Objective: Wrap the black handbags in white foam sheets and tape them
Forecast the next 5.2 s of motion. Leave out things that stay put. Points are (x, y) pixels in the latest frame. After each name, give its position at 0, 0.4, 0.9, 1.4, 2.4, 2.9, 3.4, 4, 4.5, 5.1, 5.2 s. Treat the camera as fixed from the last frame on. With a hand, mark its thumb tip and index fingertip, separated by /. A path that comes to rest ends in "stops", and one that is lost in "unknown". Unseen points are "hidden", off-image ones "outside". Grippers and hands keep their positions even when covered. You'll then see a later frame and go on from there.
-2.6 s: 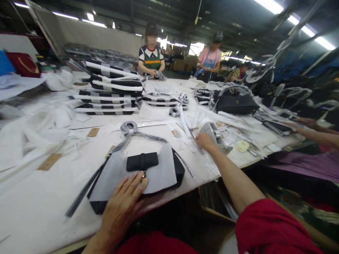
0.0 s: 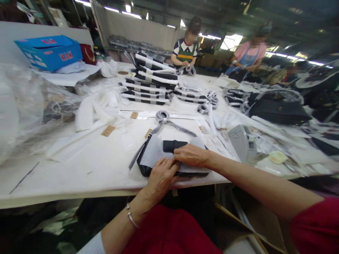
coiled strap in clear plastic: (163, 116) (163, 116) (163, 116) (161, 116) (172, 125) (167, 110) (164, 117) (172, 132) (171, 130) stops
right hand: (178, 159)/(179, 162) (179, 157)/(178, 160) (186, 148)/(182, 144) (166, 122)/(161, 119) (168, 116)/(170, 120) (170, 118)/(167, 110) (165, 116)/(167, 115) (179, 138)/(172, 135) (170, 136)/(170, 124) (189, 153)/(185, 147) (192, 153)/(187, 149)

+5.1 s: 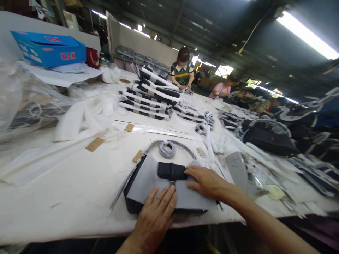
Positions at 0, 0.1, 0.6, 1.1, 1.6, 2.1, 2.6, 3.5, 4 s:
left hand: (174, 210)/(179, 196) (175, 211)/(179, 196) (175, 211)/(179, 196) (170, 216)/(178, 194) (151, 206)/(160, 190) (169, 209)/(173, 192) (166, 211)/(164, 209) (160, 211)/(165, 206) (161, 213)/(166, 200)
right hand: (188, 185)/(183, 175) (191, 185)/(186, 177) (190, 185)/(185, 175) (180, 209)/(177, 187) (177, 209)/(178, 182) (178, 208)/(176, 184) (187, 201)/(179, 196) (209, 197)/(192, 184) (172, 220)/(168, 189)

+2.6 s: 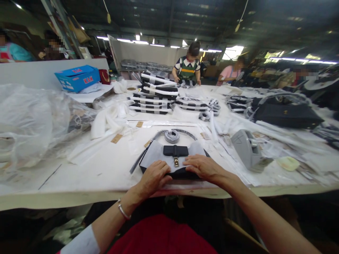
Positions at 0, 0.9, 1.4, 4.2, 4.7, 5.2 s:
long white foam tube: hidden hidden hidden (233, 115) (204, 204) (187, 175)
left hand: (171, 176)/(169, 174) (165, 173)/(169, 172) (168, 177)/(171, 169) (170, 175)/(178, 167) (174, 172)/(180, 162) (174, 173)/(181, 166)
right hand: (187, 169)/(182, 166) (208, 166)/(193, 158) (177, 182)/(172, 161) (233, 124)/(229, 128) (212, 200)/(210, 201) (172, 177)/(172, 180)

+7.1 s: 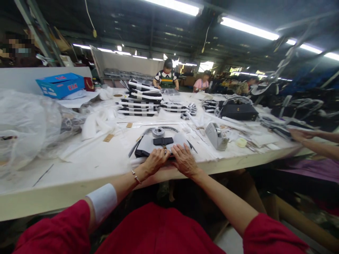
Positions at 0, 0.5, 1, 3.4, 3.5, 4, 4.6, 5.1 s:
black handbag with thin white flap cover: (163, 146) (157, 139) (154, 136) hidden (155, 138) (156, 139) (154, 140) (153, 141)
long white foam tube: hidden (151, 147) (152, 138) hidden (168, 145) (163, 145) (149, 145) (135, 145)
left hand: (163, 155)/(168, 151) (153, 148)/(162, 142) (154, 142)/(159, 138) unknown
right hand: (173, 161)/(171, 148) (168, 144)/(165, 140) (163, 140)/(161, 138) unknown

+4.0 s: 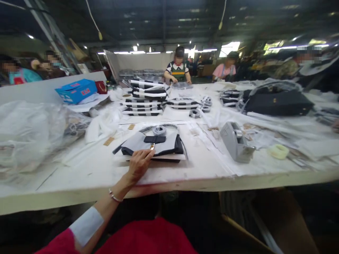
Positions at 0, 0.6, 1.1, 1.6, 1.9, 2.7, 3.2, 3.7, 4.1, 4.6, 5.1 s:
long white foam tube: (153, 157) (145, 159) (133, 160) (132, 160) (131, 160) (146, 160) stops
rectangular white foam sheet: hidden hidden (147, 146) (146, 146) (147, 149) (152, 152) (151, 154) (152, 152) (152, 150) (153, 145) (152, 143)
left hand: (149, 157)/(155, 152) (150, 157)/(155, 153) (152, 158)/(155, 154) (150, 159)/(153, 157) (149, 163)/(153, 160) (145, 149)/(149, 143) (145, 153)/(148, 146) (144, 163)/(151, 154) (144, 159)/(151, 152) (144, 151)/(154, 145) (147, 148)/(153, 143)

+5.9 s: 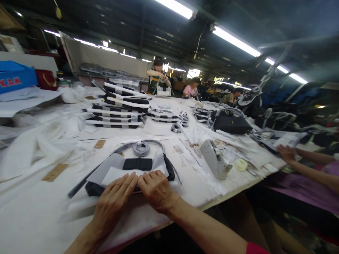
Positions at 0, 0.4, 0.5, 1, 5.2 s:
black handbag with thin white flap cover: (132, 174) (134, 174) (135, 173) (135, 173) (126, 184)
right hand: (142, 184)/(140, 181) (141, 190)/(138, 179) (146, 192)/(142, 179) (199, 179)/(201, 183) (182, 145)/(184, 145)

